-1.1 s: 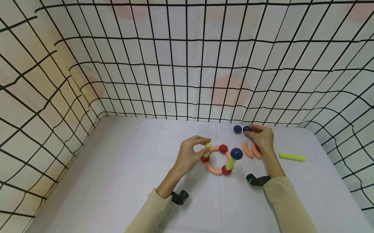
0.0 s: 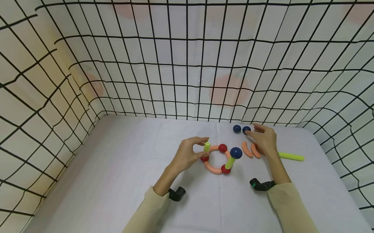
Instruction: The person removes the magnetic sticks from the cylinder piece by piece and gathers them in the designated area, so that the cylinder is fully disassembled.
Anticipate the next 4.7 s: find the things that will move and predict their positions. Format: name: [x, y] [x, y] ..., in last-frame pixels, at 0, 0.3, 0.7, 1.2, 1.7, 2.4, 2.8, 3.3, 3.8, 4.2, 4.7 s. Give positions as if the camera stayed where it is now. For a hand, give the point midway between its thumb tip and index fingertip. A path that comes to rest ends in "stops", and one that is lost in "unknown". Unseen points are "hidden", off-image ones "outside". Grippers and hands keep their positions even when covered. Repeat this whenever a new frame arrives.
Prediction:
dark blue ball: [236, 153] [236, 153] [236, 153] [221, 154] [214, 155] [215, 156] [215, 156] [227, 142] [226, 131] [222, 127] [222, 126]
lime green straight stick: [230, 163] [230, 163] [230, 162] [216, 164] [210, 164] [210, 166] [211, 166] stops
lime green straight stick: [207, 149] [206, 149] [207, 149] [201, 143] stops
red ball: [205, 158] [205, 158] [204, 158] [200, 151] stops
red ball: [226, 170] [226, 170] [226, 170] [213, 170] [208, 171] stops
peach curved stick: [212, 169] [212, 169] [211, 169] [201, 164] [198, 163] hidden hidden hidden hidden hidden hidden
peach curved stick: [228, 155] [228, 155] [228, 155] [222, 165] stops
left hand: [211, 146] [205, 151] [205, 158] [201, 152] [198, 154] [219, 156] [219, 157] stops
right hand: [252, 128] [246, 135] [235, 153] [224, 160] [228, 150] [218, 159] [218, 157] [230, 142] [227, 131] [225, 126] [225, 125]

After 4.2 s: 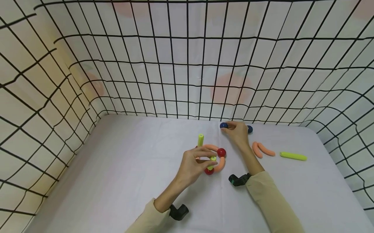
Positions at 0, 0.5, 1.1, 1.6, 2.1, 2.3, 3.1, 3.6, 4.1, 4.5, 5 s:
lime green straight stick: [212, 163] [212, 163] [213, 163] [212, 163] [212, 164] [212, 163] [218, 166] [220, 169] [220, 172] [222, 172] [237, 159]
left hand: [219, 159] [220, 159] [220, 160] [219, 160] [218, 161] [217, 163] [215, 167] stops
right hand: [227, 125] [226, 125] [227, 123] [229, 124] [225, 133] [218, 147] [223, 165] [221, 170] [216, 172] [216, 171] [231, 158]

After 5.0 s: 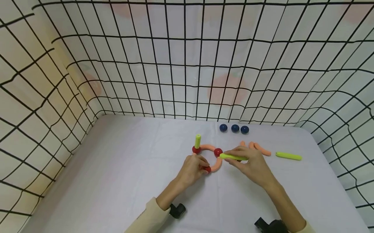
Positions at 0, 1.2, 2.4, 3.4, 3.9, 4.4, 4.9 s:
lime green straight stick: [233, 157] [286, 148] [284, 150] stops
lime green straight stick: [198, 142] [198, 142] [198, 142] [199, 142] [204, 150] [207, 153] [209, 154]
peach curved stick: hidden hidden hidden [197, 163] [199, 170] stops
left hand: [211, 168] [210, 168] [210, 165] [199, 149] [199, 155] stops
right hand: [228, 158] [282, 145] [257, 132] [202, 140] [206, 149] [205, 154] [208, 154]

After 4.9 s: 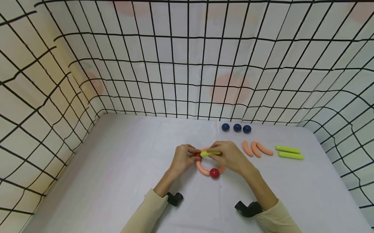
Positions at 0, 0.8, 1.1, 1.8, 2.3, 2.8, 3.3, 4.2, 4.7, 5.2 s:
lime green straight stick: [212, 153] [278, 148] [292, 156] stops
red ball: [198, 155] [199, 156] [199, 156] [199, 156] [199, 156] [199, 161] [200, 168] [201, 168] [200, 168] [197, 165]
red ball: [214, 173] [214, 173] [214, 173] [214, 173] [214, 173] [220, 172] [223, 173] [222, 172] [222, 173] [222, 176]
peach curved stick: [202, 170] [202, 170] [202, 170] [202, 170] [202, 170] [206, 173] [211, 177] [210, 176] [210, 177] [209, 180]
peach curved stick: [206, 149] [206, 149] [206, 149] [206, 149] [206, 149] [204, 151] [202, 155] stops
peach curved stick: [223, 168] [223, 168] [223, 168] [223, 168] [223, 168] [223, 161] [224, 162] [222, 158] [222, 158] [223, 161]
left hand: [202, 154] [203, 154] [202, 154] [202, 154] [202, 155] [203, 160] [203, 167] [206, 169] [205, 168] [202, 165]
right hand: [211, 154] [279, 147] [293, 155] [293, 158] [292, 158] [277, 148] [222, 164] [208, 176] [208, 176] [209, 179]

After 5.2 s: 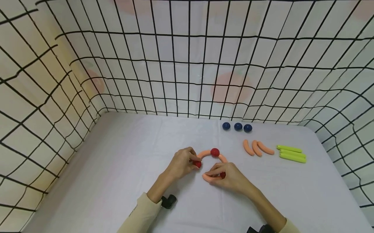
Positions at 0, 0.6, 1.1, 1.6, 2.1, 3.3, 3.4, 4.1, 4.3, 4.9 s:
red ball: [198, 164] [198, 162] [198, 161] [197, 155] [201, 156] [199, 156] [199, 155] [199, 154] [201, 154] [204, 153]
red ball: [223, 175] [223, 177] [224, 175] [210, 183] [206, 185] [202, 187] stops
red ball: [215, 153] [216, 152] [216, 153] [219, 161] [221, 168] [221, 173] stops
peach curved stick: [210, 179] [210, 178] [210, 178] [198, 178] [196, 176] stops
peach curved stick: [204, 153] [205, 153] [205, 152] [208, 154] [212, 158] [214, 161] stops
peach curved stick: [224, 160] [225, 164] [226, 167] [220, 176] [218, 182] [217, 186] stops
left hand: [203, 164] [202, 163] [202, 161] [201, 155] [205, 155] [203, 154] [203, 154] [203, 153] [204, 150] [207, 150]
right hand: [209, 178] [213, 166] [215, 153] [218, 160] [213, 156] [213, 159] [213, 159] [211, 155] [206, 155] [206, 153]

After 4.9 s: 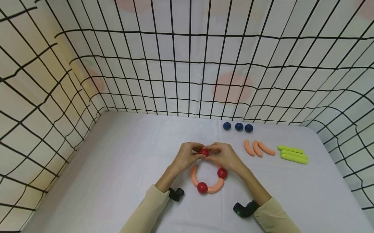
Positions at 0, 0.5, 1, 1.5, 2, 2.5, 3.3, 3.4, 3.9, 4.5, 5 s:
red ball: [205, 153] [206, 139] [211, 126] stops
peach curved stick: [194, 176] [194, 176] [194, 176] [194, 176] [194, 176] hidden hidden hidden [188, 172] [190, 172] [191, 166]
peach curved stick: [214, 163] [214, 163] [214, 163] [214, 163] [215, 161] [212, 159] [210, 158] [209, 159] [208, 158] [213, 160] [215, 159]
left hand: [208, 150] [209, 138] [214, 126] [214, 124] [209, 143] [212, 185] [216, 173] [217, 172] [218, 172] [219, 177] [212, 177]
right hand: [207, 153] [214, 158] [215, 162] [214, 166] [218, 169] [218, 170] [217, 167] [218, 167] [218, 159] [217, 161] [219, 164]

